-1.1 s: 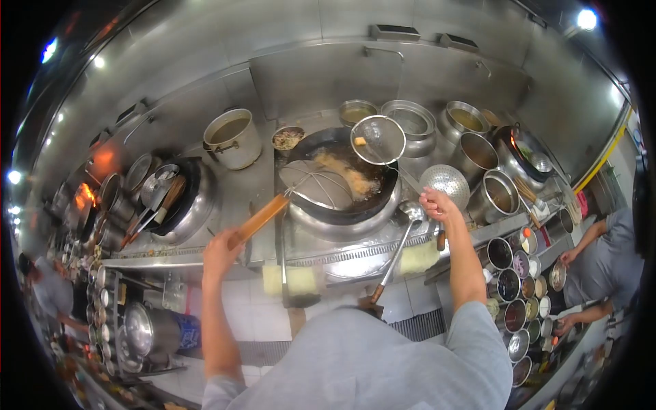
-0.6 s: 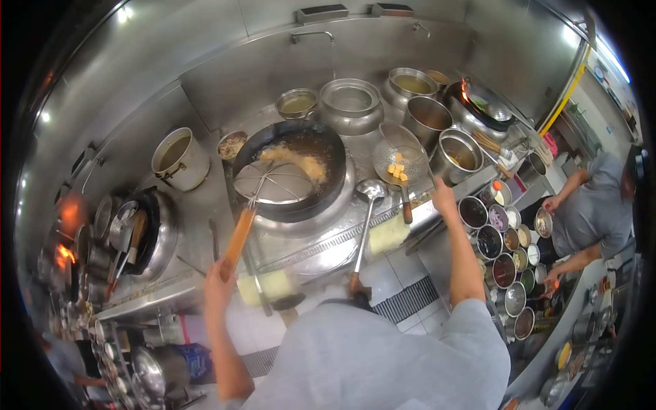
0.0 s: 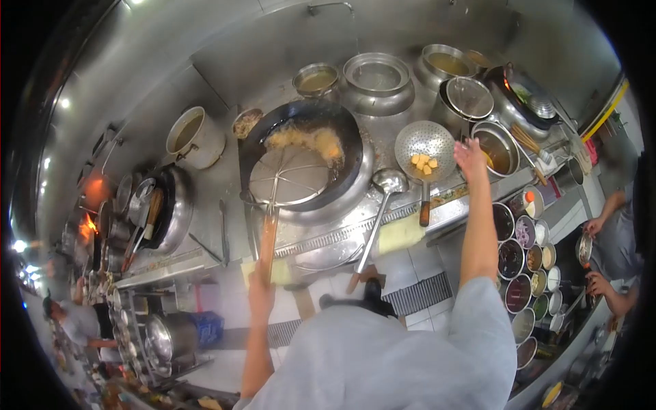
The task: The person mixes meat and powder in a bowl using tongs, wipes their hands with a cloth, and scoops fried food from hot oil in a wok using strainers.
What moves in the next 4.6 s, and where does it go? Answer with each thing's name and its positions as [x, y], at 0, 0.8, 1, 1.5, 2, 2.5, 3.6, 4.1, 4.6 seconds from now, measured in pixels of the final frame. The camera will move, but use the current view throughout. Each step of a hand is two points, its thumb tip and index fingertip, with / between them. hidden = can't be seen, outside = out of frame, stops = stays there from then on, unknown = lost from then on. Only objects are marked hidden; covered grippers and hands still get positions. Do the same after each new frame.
long steel ladle: [376, 220] [422, 207] [456, 189] [459, 178] [443, 194] [494, 319] hidden [519, 404] [399, 251]
batch of golden fried cubes: [423, 163] [423, 163] [423, 163] [423, 159] [431, 151] [523, 281] hidden hidden hidden
left hand: [273, 283]/[257, 259] [369, 261]/[370, 247] [411, 233]/[409, 229] [428, 196]/[423, 198] [425, 197]/[423, 202] [414, 255]/[415, 241] [461, 362]/[470, 352] [408, 357]/[416, 348] [299, 322]/[300, 309]
right hand: [469, 141]/[463, 141] [419, 264]/[417, 257] [450, 247]/[451, 237] [466, 223]/[473, 207] [468, 223]/[455, 218] [470, 370]/[472, 360] outside outside/[503, 406] [389, 297]/[410, 279]

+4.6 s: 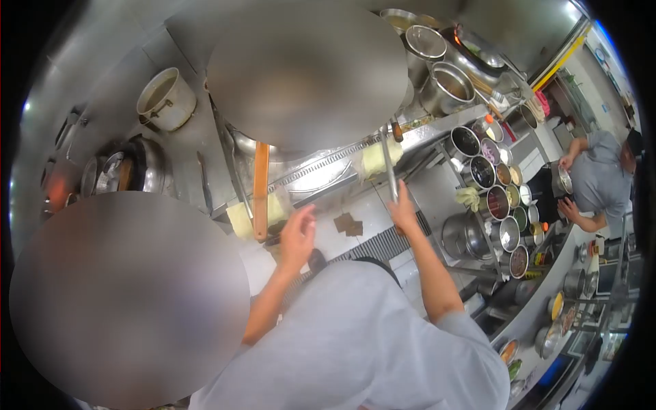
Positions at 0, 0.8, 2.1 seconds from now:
large mesh strainer with wooden handle: [261, 159] [278, 99] [264, 117]
long steel ladle: [387, 159] [358, 152] [358, 152]
left hand: [315, 224]/[315, 207] [268, 221]/[263, 210] [254, 239]/[248, 225]
right hand: [389, 200]/[403, 181] [378, 169]/[374, 170] [334, 204]/[331, 201]

